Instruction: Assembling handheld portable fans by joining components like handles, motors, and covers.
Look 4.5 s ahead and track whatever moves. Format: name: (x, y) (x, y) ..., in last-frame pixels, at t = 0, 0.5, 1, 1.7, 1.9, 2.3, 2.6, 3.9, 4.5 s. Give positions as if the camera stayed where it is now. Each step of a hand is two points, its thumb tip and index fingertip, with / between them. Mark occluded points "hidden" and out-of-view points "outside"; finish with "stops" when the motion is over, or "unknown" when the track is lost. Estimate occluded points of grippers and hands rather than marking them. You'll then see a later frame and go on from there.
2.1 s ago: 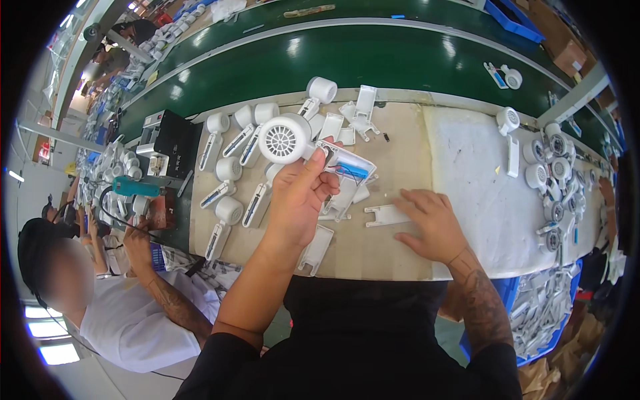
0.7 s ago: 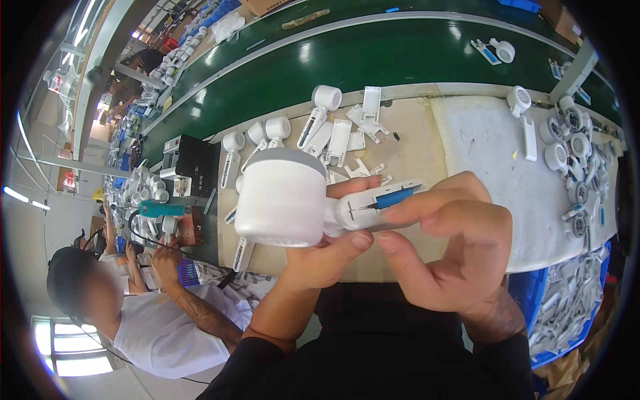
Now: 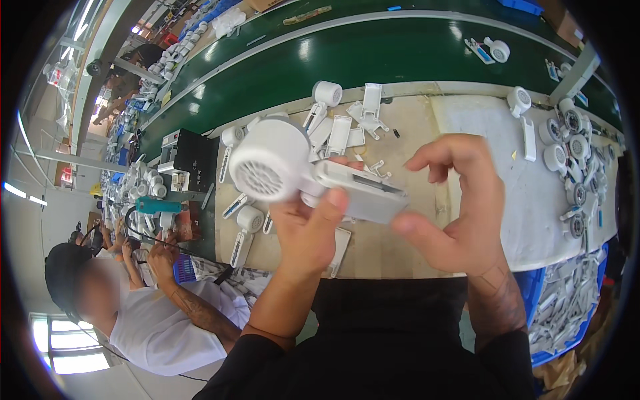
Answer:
white handheld fan: (310, 178) (320, 174) (207, 183) (211, 187) (208, 191) (217, 188) (207, 191) stops
white handheld fan: (490, 50) (490, 50) (490, 50) (490, 50) (490, 50) (489, 44) (461, 37) (403, 151) (403, 179)
white plastic handle cover: (365, 203) (346, 204) (214, 201) (212, 202) (214, 202) (220, 203) (210, 205) stops
left hand: (344, 193)/(336, 158) (321, 185)/(319, 179) (219, 187)/(207, 194) (217, 212)/(212, 215) (212, 228)/(204, 223) (225, 216)/(213, 218) (204, 186)/(200, 180) (395, 189)/(407, 167) (409, 204)/(419, 191)
right hand: (393, 211)/(417, 178) (362, 230)/(365, 223) (434, 211)/(437, 212) (466, 85)/(468, 81) (483, 49)/(487, 33) (497, 46)/(501, 40) (471, 37)/(472, 25) (426, 129)/(410, 71) (420, 171)/(400, 107)

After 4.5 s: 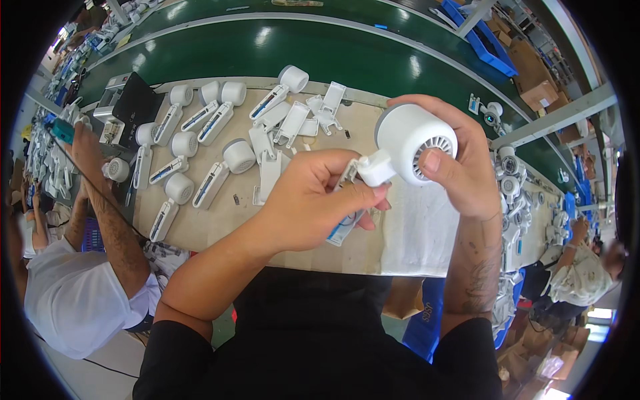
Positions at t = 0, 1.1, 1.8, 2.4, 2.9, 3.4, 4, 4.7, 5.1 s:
white handheld fan: (390, 165) (255, 146) (208, 132) (268, 143) (253, 150) (211, 112) (220, 204) (205, 213) (217, 206)
white handheld fan: (487, 110) (487, 110) (487, 110) (487, 110) (487, 110) (487, 110) (487, 110) (449, 90) (463, 86)
white plastic handle cover: (267, 234) (267, 234) (261, 242) (298, 181) (290, 191) (234, 147) hidden hidden hidden
left hand: (382, 191)/(387, 182) (278, 155)/(289, 128) (212, 130)/(229, 123) (247, 144)/(289, 130) (270, 172)/(275, 138) (230, 123)/(226, 116) (216, 223)/(204, 209) (195, 233)/(183, 214) (254, 192)/(253, 178)
right hand: (419, 159)/(395, 106) (307, 160)/(308, 144) (272, 245)/(260, 237) (313, 175)/(322, 177) (305, 218)/(325, 192) (333, 212)/(339, 211) (440, 201)/(443, 209) (450, 104)/(458, 87) (465, 92)/(476, 77)

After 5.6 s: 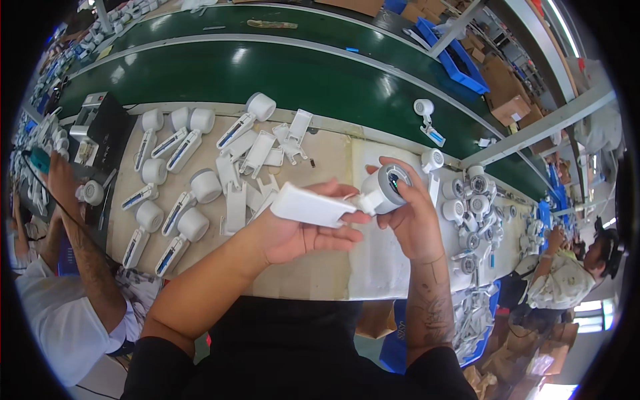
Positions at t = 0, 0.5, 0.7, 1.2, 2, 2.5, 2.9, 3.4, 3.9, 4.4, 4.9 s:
white handheld fan: (360, 198) (335, 207) (336, 203) (330, 196) (328, 204) (289, 206) (178, 186) (220, 168) (224, 189) (225, 182) (219, 182)
white plastic handle cover: hidden hidden hidden hidden hidden hidden (266, 218) (294, 208) (269, 215) (267, 208) (260, 205)
left hand: (322, 173)/(357, 193) (294, 185)/(325, 197) (291, 191)/(316, 194) (319, 223)/(327, 204) (315, 226)/(322, 221) (293, 228)/(301, 224) (186, 194)/(193, 178) (207, 173)/(243, 166) (241, 205)/(246, 179) (245, 194)/(249, 169) (242, 195)/(245, 174)
right hand: (404, 182)/(385, 160) (364, 194)/(360, 170) (365, 205)/(364, 164) (352, 211)/(359, 140) (350, 209)/(344, 150) (289, 198)/(292, 168) (284, 218)/(274, 210) (306, 209)/(308, 195) (284, 217)/(303, 199) (272, 226)/(278, 192) (282, 223)/(311, 191)

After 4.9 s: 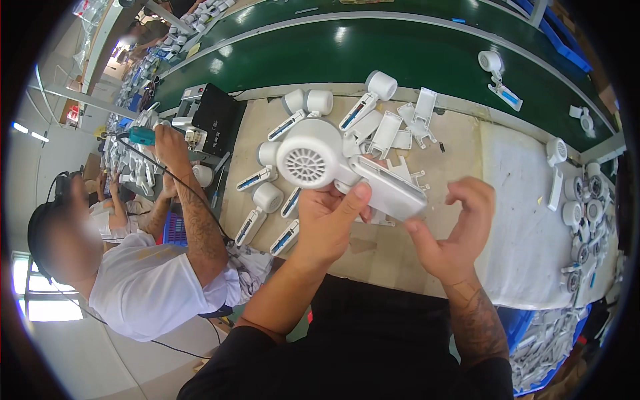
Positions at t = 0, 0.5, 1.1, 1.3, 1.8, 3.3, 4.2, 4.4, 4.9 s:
white handheld fan: (340, 170) (247, 97) (250, 125) stops
white handheld fan: (496, 77) (496, 77) (479, 65) (477, 58) (492, 129) (482, 198) (282, 169) (308, 158) (390, 159)
white plastic handle cover: (385, 195) (270, 122) (245, 144) (245, 143) (245, 143) (245, 143) (245, 143) (245, 143) hidden
white plastic handle cover: (402, 175) (402, 175) (402, 175) (402, 175) (402, 175) hidden (397, 183) (405, 178) (428, 188)
left hand: (366, 186)/(369, 161) (266, 116)/(257, 117) (242, 131)/(230, 125) (294, 136)/(294, 126) (486, 172)/(470, 129) (468, 220)/(479, 206) (298, 177)/(304, 159) (313, 159)/(334, 147) (380, 172)/(408, 149)
right hand: (407, 216)/(440, 183) (425, 202)/(426, 199) (471, 57)/(485, 42) (466, 49)/(481, 43) (520, 92)/(508, 83) (521, 166)/(494, 104) (396, 200)/(406, 176) (414, 200)/(421, 174) (435, 221)/(436, 193)

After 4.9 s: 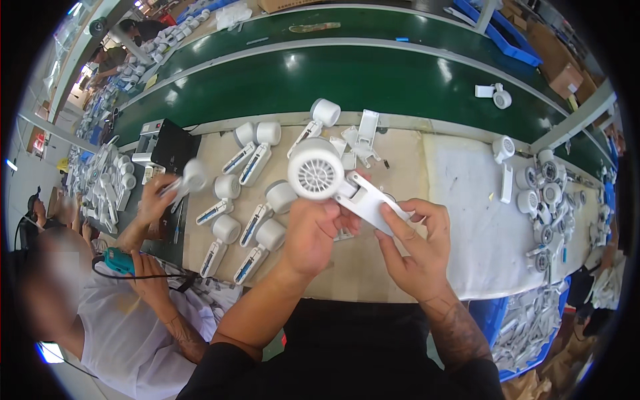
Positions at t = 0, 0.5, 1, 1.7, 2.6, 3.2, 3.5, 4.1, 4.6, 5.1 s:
white handheld fan: (338, 183) (316, 181) (316, 182) (340, 176) (203, 154) (220, 150) stops
white handheld fan: (496, 96) (496, 96) (496, 96) (496, 96) (496, 96) (454, 73) (452, 101) (498, 223) (485, 274) (495, 286)
white plastic handle cover: (375, 205) (359, 212) (358, 211) (369, 212) hidden hidden hidden hidden hidden hidden
left hand: (330, 196)/(355, 171) (336, 191)/(343, 172) (336, 195)/(340, 167) (351, 198)/(360, 176) (213, 165)/(203, 160) (190, 148)/(185, 141) (350, 123)/(349, 107) (445, 204)/(449, 190) (447, 223)/(451, 209) (451, 242)/(453, 233)
right hand: (388, 234)/(384, 208) (377, 243)/(399, 196) (377, 232)/(371, 215) (379, 224)/(386, 205) (419, 217)/(425, 218) (461, 92)/(474, 83) (471, 124)/(473, 79) (504, 187)/(495, 131) (478, 205)/(478, 130) (496, 233)/(476, 152)

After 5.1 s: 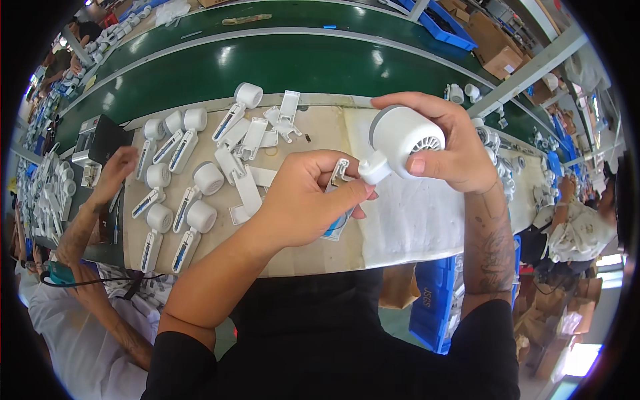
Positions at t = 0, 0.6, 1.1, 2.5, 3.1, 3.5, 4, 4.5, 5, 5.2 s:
white handheld fan: (385, 160) (318, 153) (181, 150) (253, 115) (243, 128) (259, 123) (270, 114) (238, 125) (134, 134) (140, 143)
white plastic handle cover: (263, 177) (265, 176) (267, 176) (342, 185) (319, 173) (318, 149) (304, 164) (269, 169) (155, 167) (136, 167)
left hand: (368, 188)/(370, 182) (307, 172)/(317, 171) (194, 161)/(203, 150) (255, 143)/(280, 140) (258, 153)/(274, 139) (250, 147)/(284, 137) (287, 165)/(282, 141) (254, 156)/(255, 148) (138, 151)/(130, 149) (141, 148)/(132, 150)
right hand: (407, 161)/(380, 99) (327, 138)/(319, 107) (279, 186)/(271, 166) (324, 183)/(312, 157) (324, 166)/(321, 141) (342, 164)/(354, 156) (314, 175)/(334, 167) (275, 191)/(280, 192) (375, 177)/(382, 181) (408, 102)/(413, 96)

